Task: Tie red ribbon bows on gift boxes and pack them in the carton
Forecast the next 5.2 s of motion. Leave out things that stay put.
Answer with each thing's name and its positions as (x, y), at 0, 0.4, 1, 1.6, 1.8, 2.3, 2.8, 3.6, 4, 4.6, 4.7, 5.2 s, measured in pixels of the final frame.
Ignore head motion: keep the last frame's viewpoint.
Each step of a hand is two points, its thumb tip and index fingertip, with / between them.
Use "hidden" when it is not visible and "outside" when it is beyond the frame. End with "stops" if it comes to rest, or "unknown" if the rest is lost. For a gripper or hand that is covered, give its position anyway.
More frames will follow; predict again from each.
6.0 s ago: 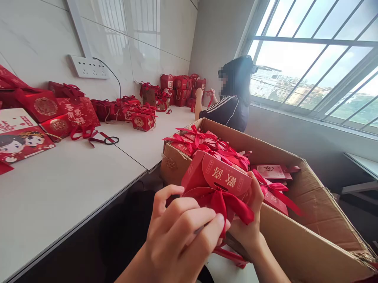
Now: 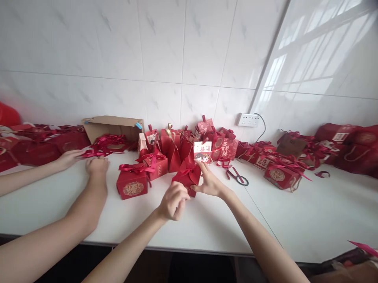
red hexagonal gift box with bow: (187, 178) (193, 177) (199, 182) (199, 176) (201, 177) (200, 177) (200, 174) (199, 174) stops
left hand: (186, 198)/(187, 201) (183, 162)/(186, 160) (194, 170)/(191, 167) (195, 176)/(195, 163) (197, 174)/(195, 170) (192, 173)/(189, 177) (192, 170)/(187, 176) (189, 170)/(189, 161) (197, 175)/(192, 162) (195, 173)/(195, 174) (196, 174)/(196, 175) (194, 170)/(194, 170)
right hand: (193, 186)/(193, 158) (204, 180)/(203, 160) (213, 167)/(207, 172) (208, 170)/(210, 175) (207, 173)/(209, 175) (207, 171)/(210, 176) (209, 168)/(212, 174) (208, 169)/(210, 173) (206, 171)/(208, 176) (202, 179)/(206, 184) stops

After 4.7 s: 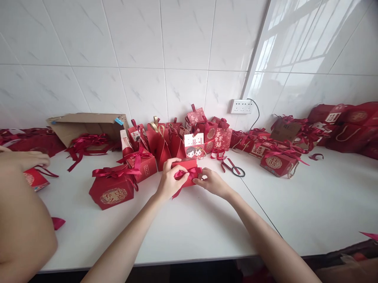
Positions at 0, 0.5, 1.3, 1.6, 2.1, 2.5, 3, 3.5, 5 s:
left hand: (186, 172)/(186, 173) (184, 168)/(183, 168) (186, 169)/(186, 169) (186, 169)/(185, 169) (186, 169)/(185, 169) (188, 170)/(186, 169) (178, 165)/(175, 170) (178, 164)/(173, 172) (187, 169)/(178, 158)
right hand: (193, 178)/(199, 183) (194, 177)/(201, 183) (193, 182)/(200, 191) (192, 191)/(195, 196) (198, 180)/(205, 188) (196, 165)/(201, 174) (198, 165)/(202, 171) (199, 164)/(202, 170) (197, 181)/(207, 185)

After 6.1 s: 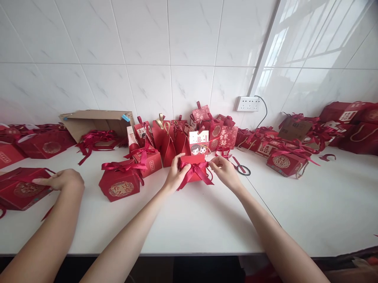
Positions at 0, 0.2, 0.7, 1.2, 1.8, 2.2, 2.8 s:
red hexagonal gift box with bow: (193, 168) (193, 168) (194, 168) (196, 164) (197, 162) (197, 162) (222, 179)
left hand: (189, 164)/(185, 155) (189, 165)/(185, 154) (187, 164)/(184, 156) (197, 177)/(200, 179) (200, 181)/(205, 184) (198, 178)/(199, 180) (180, 165)/(179, 170)
right hand: (208, 161)/(211, 165) (200, 174)/(206, 154) (199, 181)/(203, 151) (196, 177)/(205, 149) (195, 180)/(213, 148) (197, 178)/(212, 149) (237, 170)/(218, 180)

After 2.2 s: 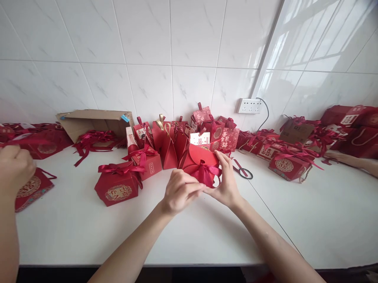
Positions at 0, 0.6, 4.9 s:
red hexagonal gift box with bow: (199, 165) (225, 184) hidden
left hand: (200, 183)/(202, 185) (180, 167)/(180, 172) (110, 190)/(82, 178)
right hand: (198, 182)/(215, 151) (241, 175)/(222, 185) (240, 251)/(229, 234)

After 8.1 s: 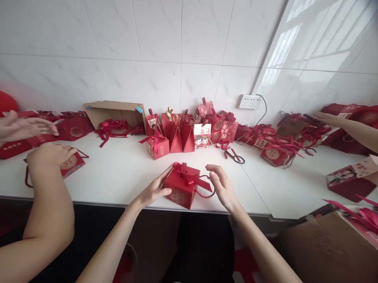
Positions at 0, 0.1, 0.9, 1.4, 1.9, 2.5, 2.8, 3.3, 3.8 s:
red hexagonal gift box with bow: (182, 186) (191, 180) (191, 184) (192, 184) (194, 184) (197, 187) stops
left hand: (174, 186)/(173, 163) (175, 175)/(171, 162) (177, 169)/(176, 168) (182, 175)/(183, 172) (187, 169)/(186, 162) (196, 174)/(192, 177) (197, 174)/(189, 177) (189, 172)/(186, 175) (189, 169)/(182, 180)
right hand: (209, 173)/(203, 171) (213, 174)/(205, 172) (207, 178)/(202, 173) (191, 193)/(191, 178) (197, 191)/(189, 188) (220, 174)/(215, 185) (207, 164)/(216, 183) (205, 171)/(209, 175) (206, 172)/(207, 175)

